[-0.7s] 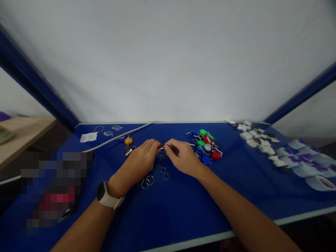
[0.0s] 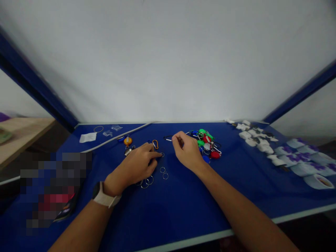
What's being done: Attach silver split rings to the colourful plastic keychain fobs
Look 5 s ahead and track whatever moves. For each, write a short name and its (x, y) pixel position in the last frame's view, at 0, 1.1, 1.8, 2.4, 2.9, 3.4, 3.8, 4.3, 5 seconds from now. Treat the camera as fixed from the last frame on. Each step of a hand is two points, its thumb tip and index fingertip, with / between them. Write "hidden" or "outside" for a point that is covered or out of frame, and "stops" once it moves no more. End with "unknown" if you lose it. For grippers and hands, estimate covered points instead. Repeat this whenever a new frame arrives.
black carabiner clip: (169, 139) (168, 147) (167, 144) (167, 143) (162, 144) stops
small silver split ring: (162, 155) (165, 165) stops
left hand: (155, 159)/(163, 156) (154, 154)/(162, 149) (150, 150)/(157, 148) (146, 149)/(152, 146) (148, 150)/(155, 147) (149, 151)/(156, 147) (151, 153)/(159, 149) (151, 153)/(160, 146) (151, 150)/(159, 144)
right hand: (173, 138)/(174, 142) (170, 141)/(172, 148) (168, 145)/(166, 147) (171, 145)/(169, 146) (165, 151)/(161, 149) (163, 153)/(158, 148) (162, 154)/(158, 150) (161, 155)/(157, 148) (175, 145)/(176, 143)

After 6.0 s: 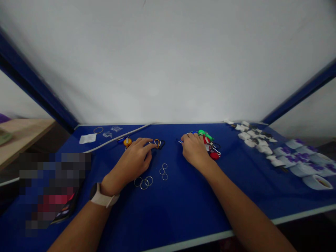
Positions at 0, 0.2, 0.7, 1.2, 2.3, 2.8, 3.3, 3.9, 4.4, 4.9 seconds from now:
blue round keychain fob: hidden hidden (181, 140) (168, 149) (162, 147) (164, 147) (167, 147) (165, 146) (167, 146) (189, 125)
blue carabiner clip: (180, 141) (180, 139) (181, 127) (159, 151) (157, 148) (156, 147) (155, 145) (154, 145) (156, 147) (155, 148)
large silver split ring: hidden hidden (177, 146) hidden hidden hidden hidden hidden hidden (179, 135)
left hand: (151, 151)/(158, 146) (151, 151)/(158, 145) (152, 150)/(159, 144) (160, 154)/(163, 142) (158, 153)/(156, 154) (159, 155)/(160, 156) (157, 148)/(158, 149) (157, 146)/(157, 148) (159, 148)/(155, 155) (160, 150)/(156, 158)
right hand: (185, 143)/(183, 142) (186, 140)/(184, 140) (184, 131)/(183, 131) (162, 149)/(161, 151) (164, 148)/(162, 153) (164, 148)/(161, 153) (163, 150)/(159, 148) (163, 149)/(159, 146) (162, 152)/(162, 138) (184, 127)/(182, 120)

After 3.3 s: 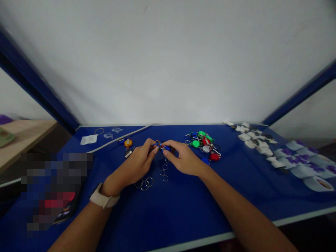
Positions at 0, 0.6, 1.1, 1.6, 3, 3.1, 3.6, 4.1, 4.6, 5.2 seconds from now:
blue round keychain fob: (167, 148) (165, 148) (167, 147) (190, 126) hidden hidden hidden hidden hidden hidden
blue carabiner clip: (156, 146) (155, 146) (156, 148) (156, 149) (162, 152) (162, 150) (161, 147) (161, 151) stops
left hand: (158, 149)/(158, 150) (157, 147)/(158, 150) (159, 149)/(156, 156) (160, 151)/(156, 159) (161, 153)/(162, 153) (161, 153)/(161, 155) (158, 148)/(157, 154) (160, 150)/(157, 157) (162, 149)/(157, 157) (164, 152)/(159, 160)
right hand: (164, 151)/(160, 149) (164, 150)/(160, 147) (163, 153)/(162, 139) (184, 128)/(183, 121) (166, 146)/(166, 150) (167, 145)/(166, 148) (165, 149)/(160, 142) (166, 152)/(159, 148) (166, 151)/(161, 146) (166, 150)/(162, 146)

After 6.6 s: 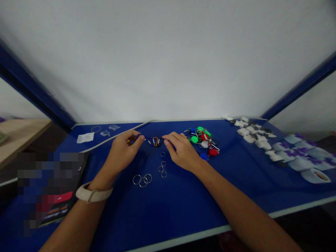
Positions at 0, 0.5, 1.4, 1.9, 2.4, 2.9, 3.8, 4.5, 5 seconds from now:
blue round keychain fob: hidden hidden hidden hidden hidden (172, 142) (150, 143) (151, 146) (150, 146)
blue carabiner clip: (158, 148) (158, 149) (167, 144) (166, 140) stops
large silver split ring: hidden hidden hidden hidden (177, 152) (172, 150) (160, 147) (161, 145) (158, 148)
left hand: (146, 137)/(144, 139) (157, 149)/(156, 153) (152, 145)/(155, 146) (153, 145)/(155, 147) (152, 145)/(155, 147) (153, 146)/(156, 145) (156, 145)/(151, 143) (157, 146)/(155, 151) (156, 146)/(154, 149)
right hand: (166, 141)/(161, 139) (159, 150)/(161, 155) (167, 148)/(171, 151) (170, 143)/(170, 146) (173, 141)/(180, 142) (169, 145)/(175, 141) (160, 149)/(161, 148) (162, 145)/(163, 148) (158, 153)/(160, 156)

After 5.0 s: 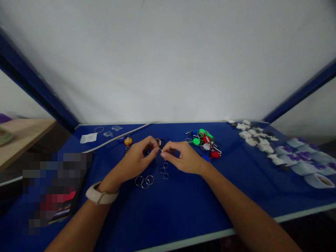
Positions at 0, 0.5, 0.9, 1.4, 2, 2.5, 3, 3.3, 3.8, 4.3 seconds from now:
blue round keychain fob: (153, 148) (152, 148) (154, 149) (154, 149) (154, 150) (154, 150) (152, 150) (152, 150) (143, 146) (154, 148)
large silver split ring: (161, 150) (160, 151) (161, 150) (161, 148) (162, 149) (163, 148) (162, 151) (167, 143) (149, 181) (151, 183)
left hand: (159, 148)/(158, 151) (158, 147)/(158, 150) (160, 149)/(160, 152) (160, 148)/(160, 150) (160, 150)/(161, 153) (160, 151)/(161, 153) (160, 150)/(160, 152) (159, 151)/(161, 154) (151, 143)/(151, 143) (157, 150)/(157, 148)
right hand: (162, 155)/(163, 158) (164, 153)/(163, 158) (165, 151)/(164, 155) (164, 149)/(159, 145) (166, 148)/(164, 148) (166, 146)/(171, 153) (163, 150)/(167, 154) (167, 143)/(173, 151) (149, 184)/(154, 180) (162, 152)/(161, 151)

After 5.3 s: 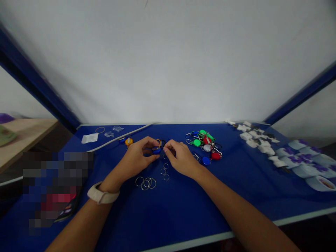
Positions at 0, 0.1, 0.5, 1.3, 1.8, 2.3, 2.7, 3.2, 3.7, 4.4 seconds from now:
blue round keychain fob: (156, 150) (156, 150) (155, 150) (148, 149) (142, 147) (135, 145) stops
small silver split ring: (165, 157) (165, 157) (165, 157) (165, 157) (165, 157) (165, 156) (168, 164) (169, 165) (169, 165) hidden
blue keychain fob with clip and ring: (206, 161) (206, 161) (206, 161) (206, 161) (206, 161) (206, 161) (206, 161) (205, 161) (190, 143) (167, 154)
left hand: (159, 155)/(159, 146) (160, 156)/(159, 146) (158, 156)/(159, 145) (147, 152)/(155, 146) (135, 149)/(143, 140) (154, 161)/(169, 159) (156, 164)/(171, 167) (156, 159)/(166, 161) (158, 156)/(167, 156) (169, 163)/(169, 148)
right hand: (165, 149)/(165, 152) (165, 148)/(165, 151) (166, 147)/(165, 150) (164, 151)/(163, 154) (182, 136)/(181, 139) (191, 140)/(190, 143) (191, 153)/(196, 154) (195, 153)/(198, 157) (192, 133)/(192, 138) (171, 145)/(171, 146)

